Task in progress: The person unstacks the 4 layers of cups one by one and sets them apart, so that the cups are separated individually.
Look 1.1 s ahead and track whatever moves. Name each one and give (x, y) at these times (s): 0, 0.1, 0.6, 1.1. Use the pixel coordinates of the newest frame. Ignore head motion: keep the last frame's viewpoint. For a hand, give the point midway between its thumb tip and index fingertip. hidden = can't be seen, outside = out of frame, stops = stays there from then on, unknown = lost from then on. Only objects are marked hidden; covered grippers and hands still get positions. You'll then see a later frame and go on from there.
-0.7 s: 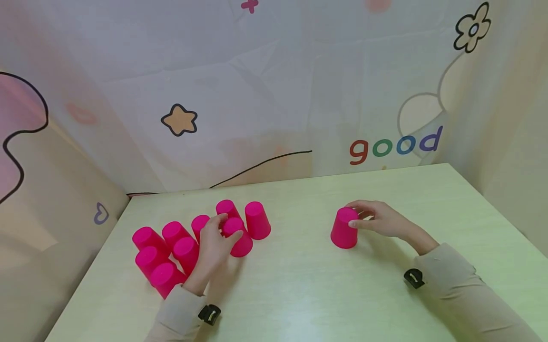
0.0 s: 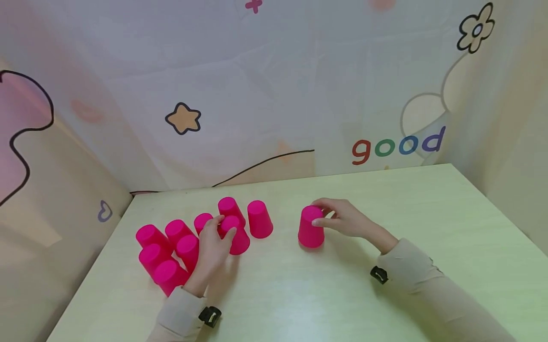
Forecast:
pink plastic cup: (312, 227) (304, 227) (278, 231) (265, 239)
right hand: (311, 213) (304, 213) (277, 219) (263, 226)

